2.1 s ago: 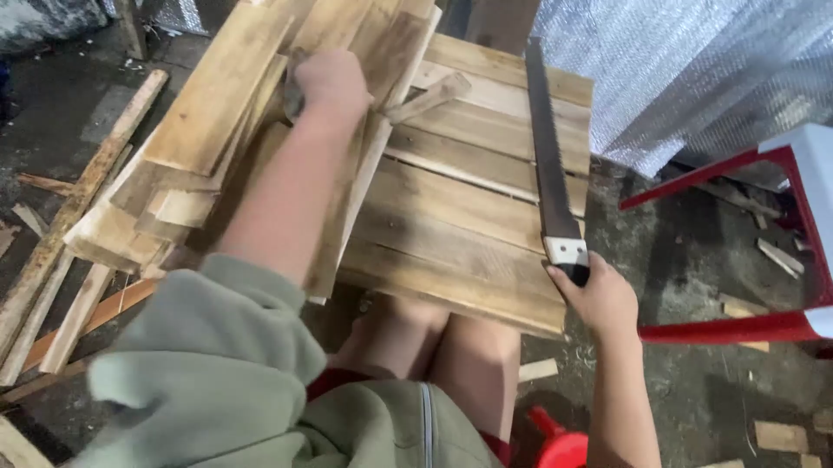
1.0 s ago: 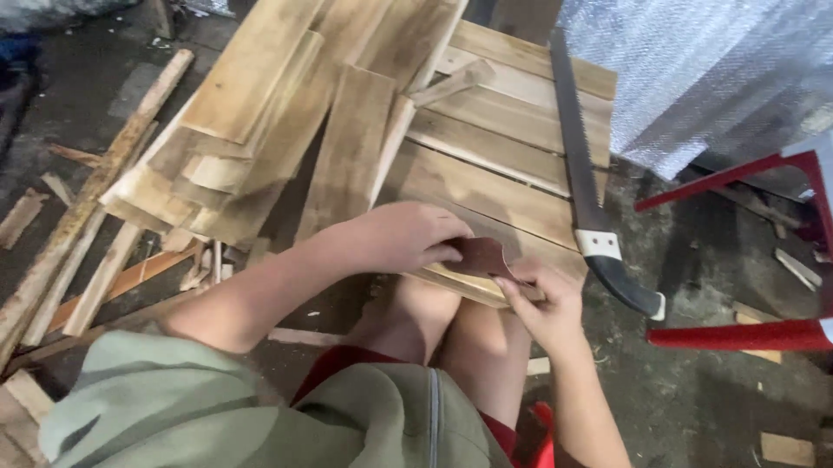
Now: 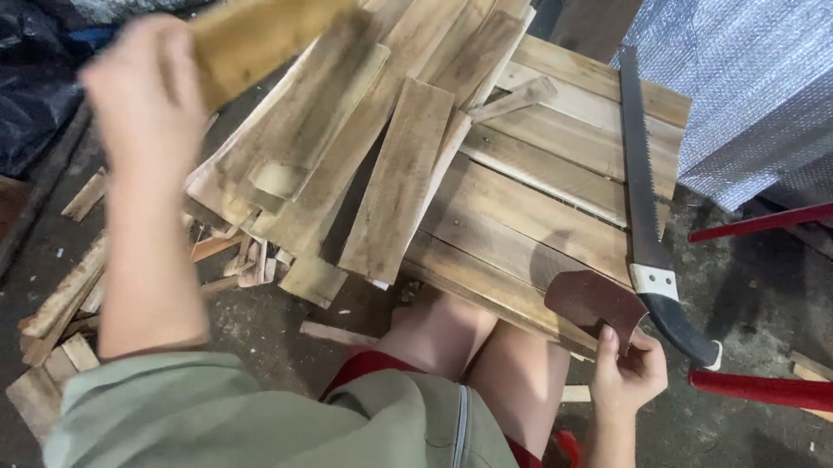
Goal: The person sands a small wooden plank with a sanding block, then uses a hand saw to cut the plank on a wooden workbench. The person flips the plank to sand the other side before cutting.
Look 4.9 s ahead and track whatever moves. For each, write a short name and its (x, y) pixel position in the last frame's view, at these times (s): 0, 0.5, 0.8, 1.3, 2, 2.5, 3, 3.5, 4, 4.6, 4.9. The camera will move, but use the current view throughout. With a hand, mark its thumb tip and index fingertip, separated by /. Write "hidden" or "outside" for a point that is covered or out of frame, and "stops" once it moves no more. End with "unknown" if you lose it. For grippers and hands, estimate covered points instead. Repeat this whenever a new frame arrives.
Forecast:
small yellowish wooden plank: (254, 39) (501, 268) (518, 293) (506, 297) (506, 298) (508, 297) (505, 296) (516, 295) (517, 292) stops
piece of sandpaper: (595, 306) (669, 306) (632, 285) (596, 265) (553, 257) (560, 261) (567, 248) (599, 263) (580, 275) (537, 292) (604, 267)
left hand: (173, 39)/(176, 25) (421, 249)/(428, 252) (453, 276)/(456, 277) (453, 312)/(455, 284) (451, 314)/(454, 291) (451, 312)/(453, 287) (449, 312)/(451, 286) (469, 343)/(471, 288) (465, 338)/(467, 294) (467, 341)/(467, 292) (461, 326)/(463, 290)
right hand: (611, 333)/(620, 339) (669, 333)/(690, 325) (627, 309)/(632, 292) (583, 288)/(574, 269) (532, 278)/(530, 272) (533, 271)/(571, 258) (551, 272)/(546, 255) (583, 286)/(580, 263) (558, 302)/(561, 276) (504, 324)/(522, 303) (585, 303)/(594, 283)

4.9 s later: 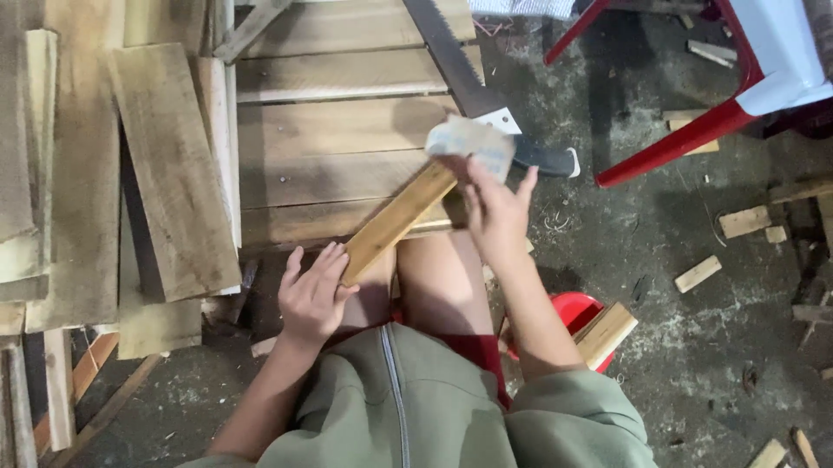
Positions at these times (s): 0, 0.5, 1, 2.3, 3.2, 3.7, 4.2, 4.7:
piece of sandpaper: (470, 146) (497, 141) (511, 140) (389, 178) (462, 168) (451, 176) (455, 173) (479, 167)
left hand: (361, 289)/(348, 252) (336, 269)/(336, 248) (332, 267)/(333, 269) (346, 267)/(345, 288) (352, 258)/(352, 285) (358, 259)/(361, 288) (361, 266)/(369, 291) (358, 259)/(373, 284)
right hand: (473, 189)/(469, 167) (498, 175)/(492, 143) (494, 187)/(489, 148) (406, 215)/(387, 194) (463, 209)/(455, 184) (442, 221)/(437, 190) (454, 216)/(446, 190) (474, 203)/(476, 182)

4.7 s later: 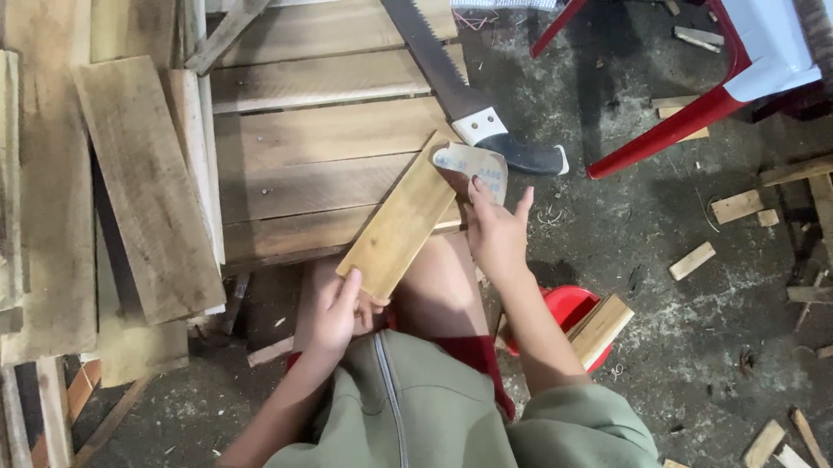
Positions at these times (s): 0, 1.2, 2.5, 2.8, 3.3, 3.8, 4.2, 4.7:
small yellowish wooden plank: (405, 218) (394, 204) (410, 227) (414, 225) (415, 225) (403, 242) (404, 237) (416, 233)
piece of sandpaper: (472, 169) (319, 251) (397, 205) (371, 238) (364, 246) (459, 189) (470, 190) (426, 224)
left hand: (354, 267)/(371, 292) (337, 292)/(338, 283) (360, 288)/(362, 266) (359, 292)/(360, 273) (366, 290)/(362, 281) (358, 285)/(378, 274) (361, 289)/(377, 273) (352, 288)/(356, 265)
right hand: (469, 206)/(470, 184) (343, 278)/(322, 258) (421, 247)/(403, 219) (404, 264)/(373, 248) (402, 278)/(370, 248) (468, 227)/(455, 204) (477, 224)/(463, 201) (441, 252)/(426, 242)

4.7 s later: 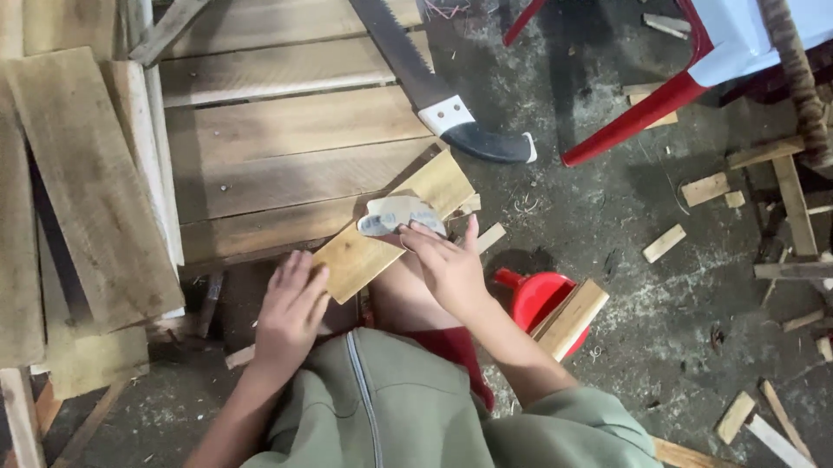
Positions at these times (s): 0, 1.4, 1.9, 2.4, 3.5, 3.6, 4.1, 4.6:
small yellowish wooden plank: (391, 227) (358, 231) (358, 237) (375, 200) (362, 204) stops
piece of sandpaper: (401, 218) (444, 179) (451, 176) (471, 165) (460, 173) (457, 163) (461, 164) (470, 178)
left hand: (327, 286)/(329, 263) (348, 265)/(334, 250) (394, 234)/(400, 217) (391, 183)/(393, 164) (410, 200)/(400, 155) (409, 203)/(400, 154) (408, 217)/(398, 155) (407, 222)/(397, 161)
right hand: (417, 246)/(402, 237) (453, 209)/(452, 201) (461, 207)/(458, 198) (476, 201)/(470, 197) (464, 211)/(466, 188) (459, 199)/(461, 177) (463, 200)/(461, 171) (466, 216)/(464, 186)

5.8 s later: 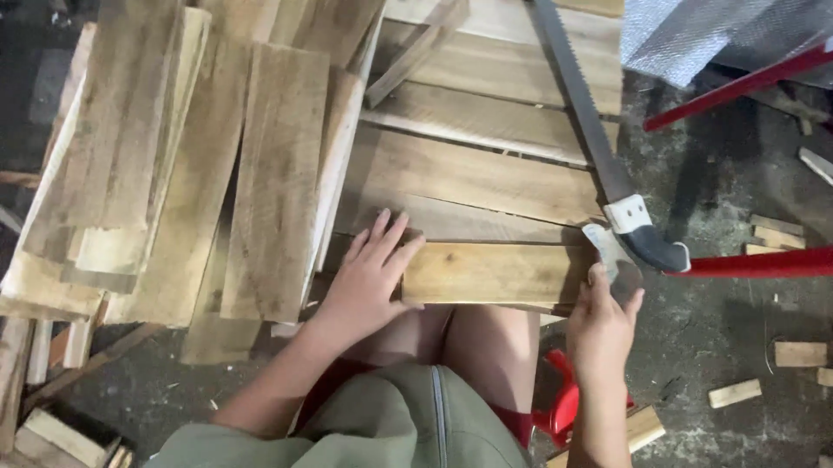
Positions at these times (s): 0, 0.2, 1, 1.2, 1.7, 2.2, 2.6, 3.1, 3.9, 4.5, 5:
small yellowish wooden plank: (495, 273) (496, 275) (506, 263) (513, 268) (502, 264) (479, 265) (487, 270) (492, 271) (502, 244) (504, 232) (500, 237)
piece of sandpaper: (612, 260) (623, 271) (415, 237) (399, 277) (411, 227) (432, 197) (514, 197) (550, 203) (639, 195) (457, 205) (407, 220)
left hand: (421, 309)/(419, 236) (427, 303)/(407, 227) (472, 331)/(477, 298) (464, 332)/(473, 319) (460, 323)/(469, 304) (455, 314)/(464, 293) (446, 321)/(462, 259) (421, 307)/(439, 248) (433, 238)/(425, 238) (540, 320)/(516, 293) (540, 317)/(504, 289)
right hand: (587, 293)/(595, 269) (598, 300)/(604, 279) (443, 270)/(416, 256) (428, 284)/(405, 276) (437, 248)/(405, 243) (455, 235)/(435, 213) (539, 230)/(534, 223) (571, 232)/(558, 225) (649, 245)/(642, 224) (464, 241)/(458, 243) (436, 242)/(400, 238)

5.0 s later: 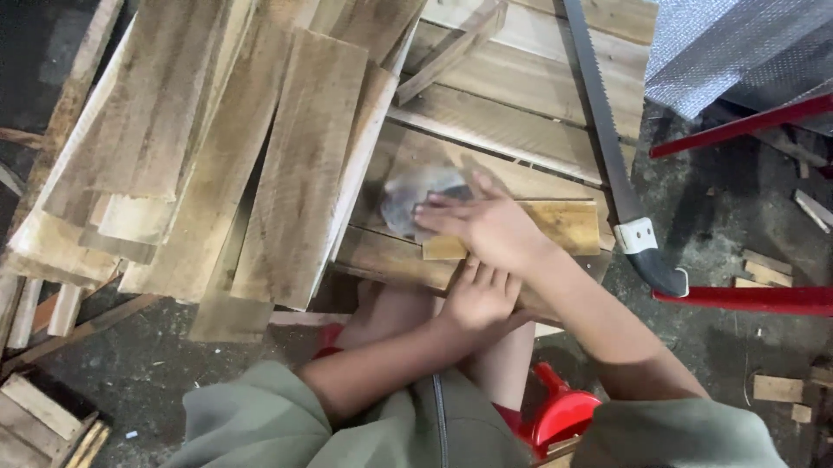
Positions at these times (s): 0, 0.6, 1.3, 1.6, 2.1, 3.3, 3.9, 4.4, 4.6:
small yellowish wooden plank: (512, 229) (490, 219) (511, 222) (507, 222) (506, 227) (510, 214) (506, 228) (510, 237) (513, 231)
piece of sandpaper: (422, 200) (544, 171) (520, 234) (509, 251) (538, 248) (472, 196) (611, 181) (593, 187) (517, 207)
left hand: (543, 313)/(510, 281) (507, 304)/(506, 242) (451, 251)/(458, 224) (450, 247)/(453, 221) (445, 237)/(425, 190) (446, 256)/(416, 205) (456, 259)/(433, 219) (454, 261)/(442, 229) (445, 262)/(437, 229)
right hand: (449, 226)/(413, 218) (548, 207)/(543, 179) (530, 271)/(515, 243) (518, 281)/(504, 260) (536, 282)/(524, 258) (488, 239)/(477, 208) (580, 233)/(588, 191) (572, 239)/(572, 202) (515, 252)/(519, 218)

